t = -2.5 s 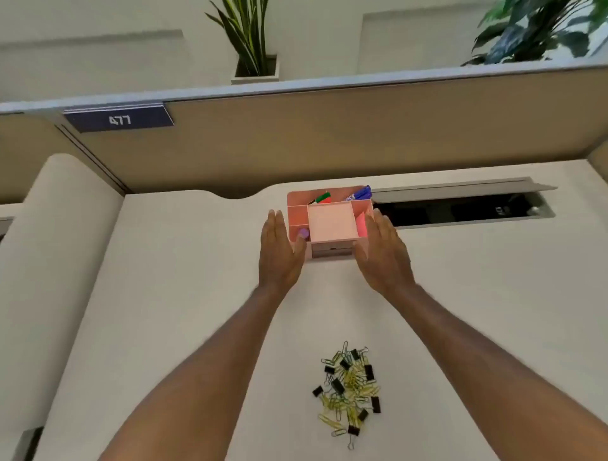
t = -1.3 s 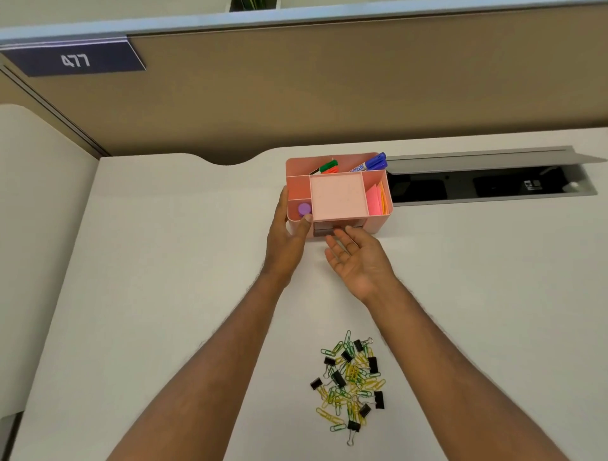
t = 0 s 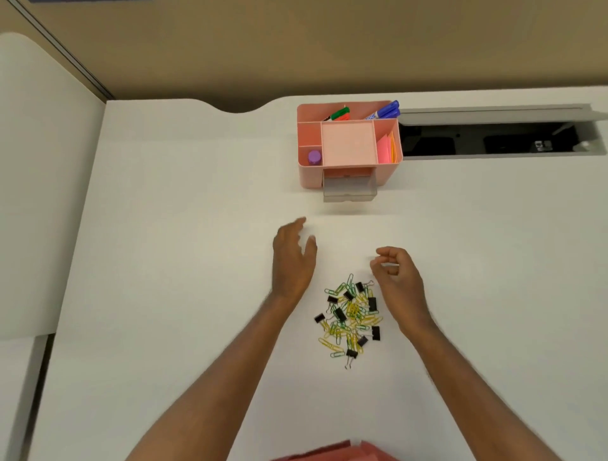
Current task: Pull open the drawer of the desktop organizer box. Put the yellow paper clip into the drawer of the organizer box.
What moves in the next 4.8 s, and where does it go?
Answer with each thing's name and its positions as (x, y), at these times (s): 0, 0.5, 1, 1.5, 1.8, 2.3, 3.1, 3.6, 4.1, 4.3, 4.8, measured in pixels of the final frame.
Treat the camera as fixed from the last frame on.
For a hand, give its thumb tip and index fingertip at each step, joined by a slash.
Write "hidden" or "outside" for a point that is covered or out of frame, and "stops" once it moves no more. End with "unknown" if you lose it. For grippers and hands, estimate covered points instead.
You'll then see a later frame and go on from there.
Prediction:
yellow paper clip: hidden hidden hidden (329, 324) (335, 317) (330, 223) hidden hidden hidden hidden hidden
yellow paper clip: hidden hidden hidden (366, 313) (367, 295) (349, 185) hidden hidden hidden hidden hidden
yellow paper clip: hidden hidden hidden hidden hidden hidden hidden hidden hidden (363, 316) (372, 303)
left hand: (311, 246)/(304, 227) (329, 355)/(331, 328) (328, 342)/(330, 338) (320, 333)/(328, 322) (327, 316)/(333, 311) (325, 226)/(326, 221) (345, 250)/(348, 246) (342, 337)/(338, 317) (335, 327)/(342, 317) (336, 325)/(341, 314) (354, 334)/(355, 316)
right hand: (374, 267)/(376, 258) (353, 324)/(365, 307) (369, 324)/(363, 310) (370, 316)/(368, 315) (371, 291)/(367, 283) (356, 181)/(355, 180) (375, 274)/(372, 271) (371, 326)/(362, 308) (371, 319)/(370, 317) (369, 318)/(368, 317) (377, 309)/(374, 310)

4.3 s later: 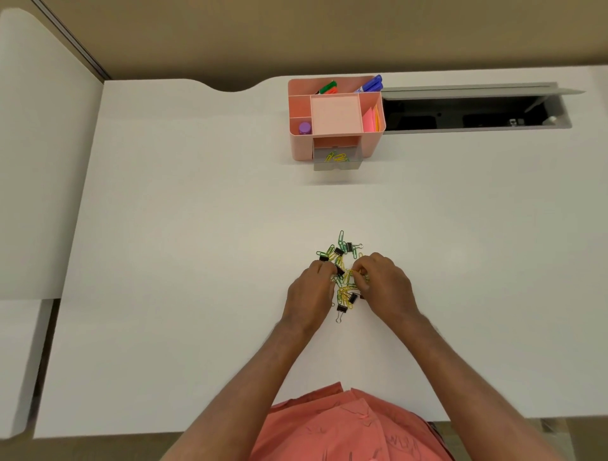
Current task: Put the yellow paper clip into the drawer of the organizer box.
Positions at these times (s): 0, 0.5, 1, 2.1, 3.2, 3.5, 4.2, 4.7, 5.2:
yellow paper clip: (352, 273) (360, 259) (360, 258) (339, 151) hidden hidden hidden hidden hidden
left hand: (328, 281)/(332, 272) (344, 289)/(345, 274) (329, 295)/(342, 279) (319, 175)/(321, 172) (321, 290)/(321, 276) (327, 292)/(320, 271) (331, 284)/(325, 275) (319, 281)/(325, 275) (323, 279)/(321, 278)
right hand: (358, 274)/(356, 274) (365, 265)/(362, 265) (364, 263)/(361, 261) (351, 146)/(341, 146) (359, 279)/(360, 257) (347, 288)/(362, 274) (360, 281)/(359, 274) (361, 278)/(358, 275) (360, 271)/(357, 270)

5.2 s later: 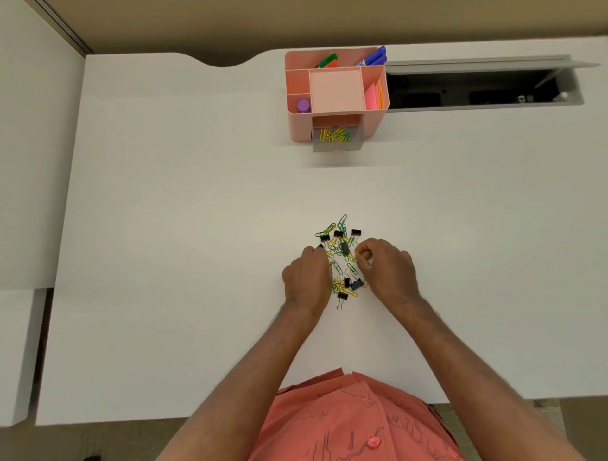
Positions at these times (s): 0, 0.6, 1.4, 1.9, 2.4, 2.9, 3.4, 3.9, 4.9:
yellow paper clip: (357, 253) (361, 202) hidden hidden hidden hidden hidden hidden hidden
yellow paper clip: hidden (329, 263) (327, 121) hidden hidden hidden hidden hidden hidden
green paper clip: hidden hidden hidden hidden hidden (345, 227) (350, 226) (358, 142) hidden
green paper clip: hidden hidden hidden hidden hidden (335, 228) (326, 223) (322, 205) hidden
left hand: (323, 265)/(322, 264) (328, 264)/(332, 262) (323, 123)/(329, 120) (327, 163)/(332, 158) (318, 227)/(321, 219) (327, 229)/(326, 229) (321, 230)/(320, 229) (320, 211)/(318, 211) (322, 187)/(324, 185)
right hand: (362, 256)/(358, 255) (363, 210)/(357, 204) (365, 137)/(355, 134) (362, 207)/(354, 199) (350, 235)/(341, 220) (348, 233)/(347, 225) (355, 232)/(350, 227) (363, 144)/(354, 138) (359, 229)/(356, 219)

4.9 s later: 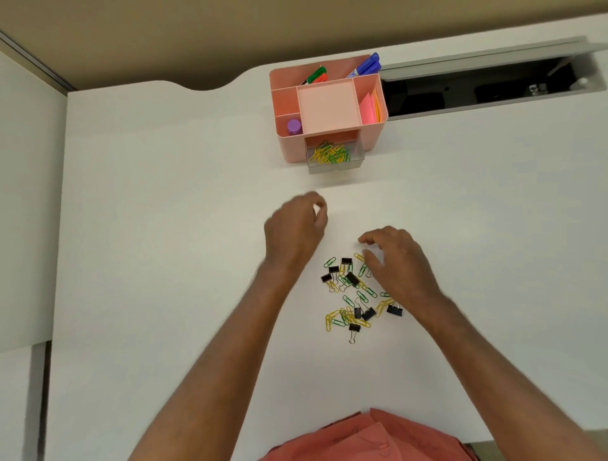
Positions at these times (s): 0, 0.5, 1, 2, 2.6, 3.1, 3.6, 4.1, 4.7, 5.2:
yellow paper clip: hidden hidden hidden (374, 272) (366, 230) (339, 145) hidden hidden hidden hidden
left hand: (321, 214)/(323, 211) (331, 299)/(328, 286) (342, 300)/(337, 285) (341, 306)/(337, 287) (322, 295)/(332, 290) (320, 275)/(329, 273) (318, 144)/(325, 139) (325, 256)/(327, 245) (320, 276)/(324, 275) (329, 328)/(331, 313)
right hand: (366, 255)/(361, 243) (366, 266)/(363, 265) (361, 298)/(368, 283) (381, 281)/(377, 279) (370, 234)/(365, 231) (348, 137)/(342, 135) (382, 195)/(371, 190) (356, 267)/(368, 259) (363, 268)/(364, 265) (385, 261)/(378, 253)

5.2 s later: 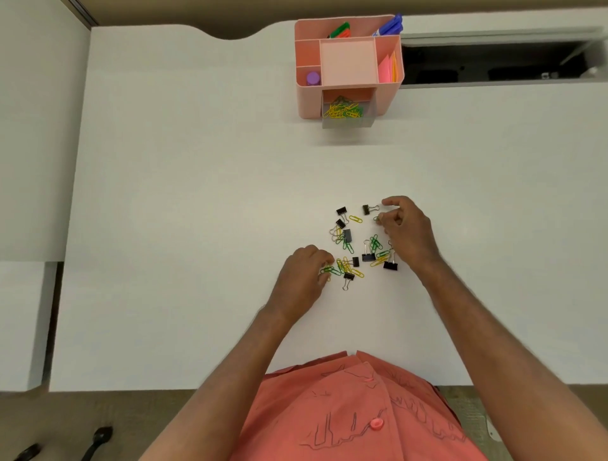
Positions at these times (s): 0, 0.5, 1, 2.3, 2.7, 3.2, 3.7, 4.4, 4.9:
bunch of green paper clips: (375, 244) (378, 241) (377, 241) (354, 103) hidden hidden hidden hidden hidden
yellow paper clip: (327, 263) (327, 259) (333, 264) (339, 103) hidden hidden hidden hidden hidden
left hand: (327, 274)/(330, 261) (325, 261)/(324, 254) (325, 262)/(328, 260) (328, 108)/(336, 103) (339, 102)/(347, 96) (336, 241)/(332, 228) (325, 230)/(326, 232) (347, 247)/(340, 231) (336, 242)/(339, 243)
right hand: (385, 216)/(379, 208) (379, 247)/(378, 233) (376, 246)/(374, 244) (371, 94)/(361, 95) (390, 171)/(381, 169) (359, 227)/(357, 217) (368, 235)/(367, 230) (390, 232)/(379, 227) (382, 241)/(374, 241)

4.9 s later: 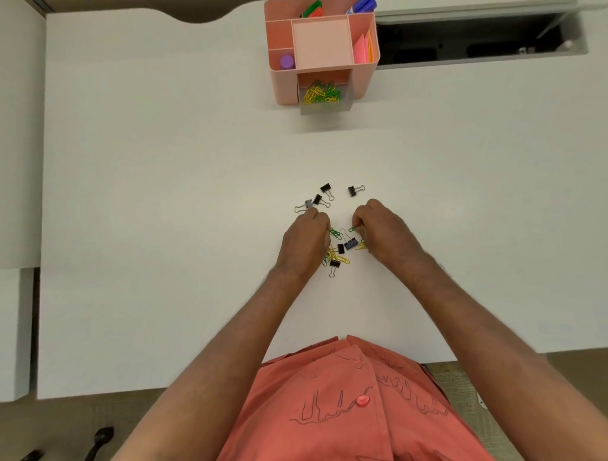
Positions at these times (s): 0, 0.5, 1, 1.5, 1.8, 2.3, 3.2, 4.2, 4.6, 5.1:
green paper clip: (353, 229) (346, 209) (328, 84) hidden hidden hidden hidden hidden hidden hidden
yellow paper clip: hidden (321, 226) (306, 133) (329, 79) hidden hidden hidden hidden hidden hidden
yellow paper clip: hidden hidden hidden hidden hidden hidden (344, 254) (365, 185) (334, 78) hidden
yellow paper clip: hidden hidden hidden hidden hidden hidden hidden (322, 203) (311, 99) (318, 83)
left hand: (320, 230)/(323, 231) (313, 228)/(322, 223) (300, 138)/(306, 134) (313, 76)/(322, 73) (327, 129)/(334, 123) (329, 265)/(329, 237) (321, 249)/(325, 245) (318, 209)/(319, 207) (305, 106)/(308, 101) (309, 81)/(315, 74)
right hand: (366, 227)/(358, 226) (357, 203)/(347, 204) (343, 77)/(330, 80) (369, 116)/(358, 115) (376, 182)/(367, 180) (363, 252)/(363, 235) (344, 257)/(345, 247) (366, 195)/(364, 187) (342, 80)/(335, 74) (345, 73)/(336, 72)

